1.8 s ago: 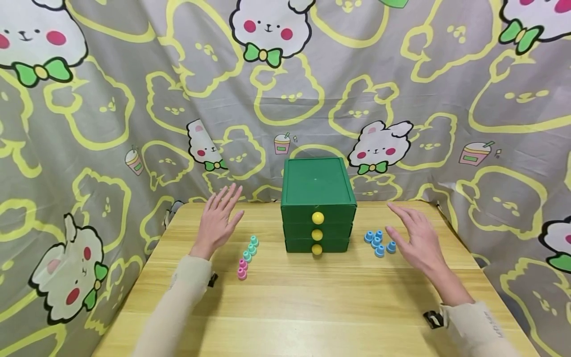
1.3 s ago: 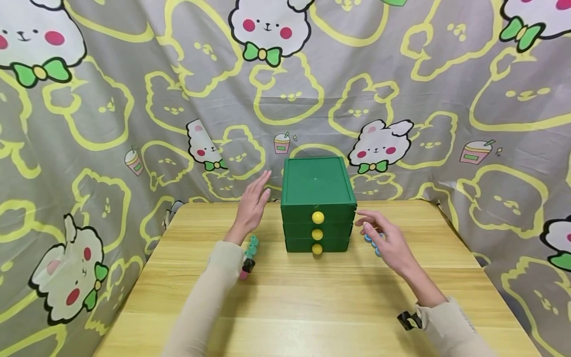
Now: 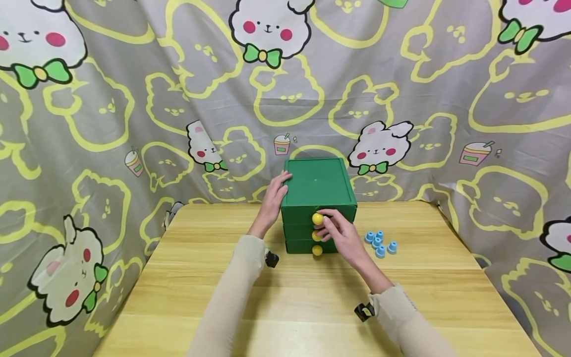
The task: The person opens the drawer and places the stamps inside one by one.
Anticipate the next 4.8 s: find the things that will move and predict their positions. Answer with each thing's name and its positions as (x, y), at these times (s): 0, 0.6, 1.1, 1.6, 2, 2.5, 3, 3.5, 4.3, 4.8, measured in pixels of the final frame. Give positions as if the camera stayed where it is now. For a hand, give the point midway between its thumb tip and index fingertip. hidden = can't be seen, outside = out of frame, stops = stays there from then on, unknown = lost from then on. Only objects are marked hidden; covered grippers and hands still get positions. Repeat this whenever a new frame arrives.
green drawer with yellow knob: (319, 215) (319, 216) (319, 216) (319, 215) (318, 216) (319, 217) (320, 220) (320, 222) (320, 225) (321, 228)
right hand: (321, 217) (316, 217) (316, 218) (317, 218) (317, 220) (317, 222) (318, 226) (318, 231) (319, 240) (320, 246)

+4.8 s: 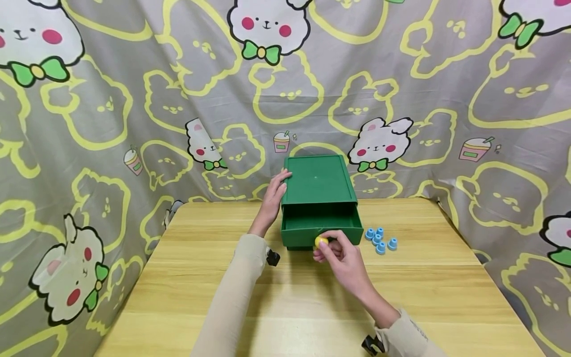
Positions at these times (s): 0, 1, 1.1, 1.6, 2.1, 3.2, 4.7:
green drawer with yellow knob: (321, 225) (322, 229) (321, 229) (322, 233) (323, 234) stops
right hand: (321, 243) (322, 252) (321, 253) (322, 258) (322, 263) stops

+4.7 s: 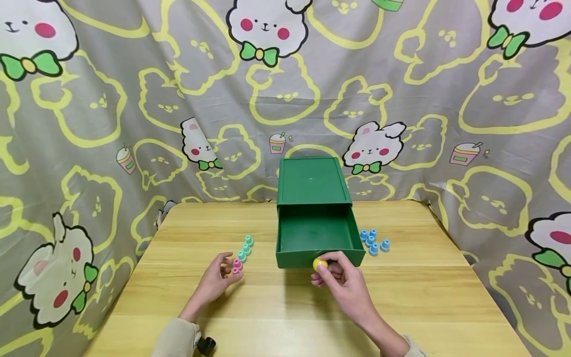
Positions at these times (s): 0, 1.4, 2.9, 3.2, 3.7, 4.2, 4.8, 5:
pink stamp: (236, 272) (234, 270) (255, 226) (271, 213) (297, 211) (313, 213) (320, 222) (322, 224)
left hand: (236, 266) (237, 274) (260, 228) (275, 215) (303, 212) (318, 213) (326, 222) (328, 225)

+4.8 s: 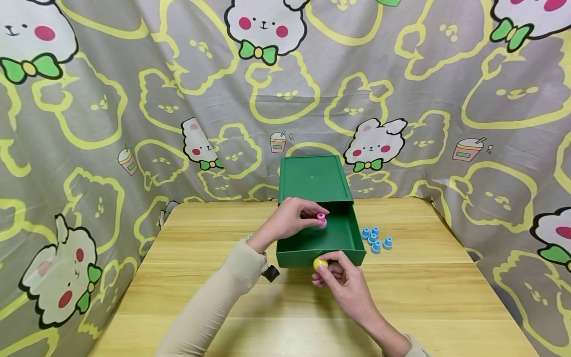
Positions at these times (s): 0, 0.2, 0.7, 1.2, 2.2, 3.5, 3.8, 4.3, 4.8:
left hand: (327, 220) (329, 223) (330, 228) (329, 230) (319, 216) (235, 242) (235, 255) (242, 262) (244, 265)

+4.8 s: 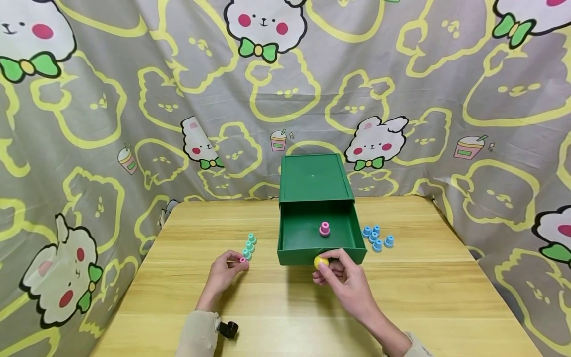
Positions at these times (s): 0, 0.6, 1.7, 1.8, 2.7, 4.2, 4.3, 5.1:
pink stamp: (244, 262) (243, 262) (245, 251) (246, 248) (253, 220) (299, 224) (301, 225) (307, 231)
left hand: (245, 264) (245, 263) (248, 250) (248, 248) (255, 220) (303, 223) (305, 224) (311, 232)

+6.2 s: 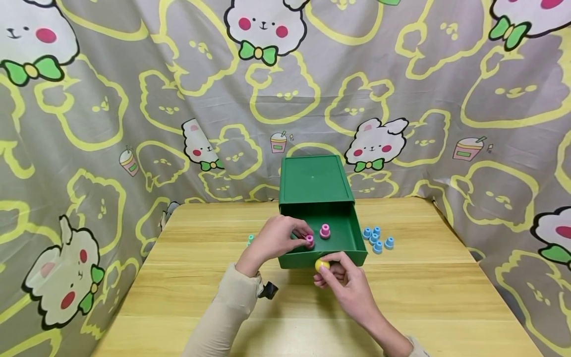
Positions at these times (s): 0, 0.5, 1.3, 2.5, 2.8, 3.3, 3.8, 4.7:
left hand: (313, 243) (313, 243) (310, 224) (287, 189) stops

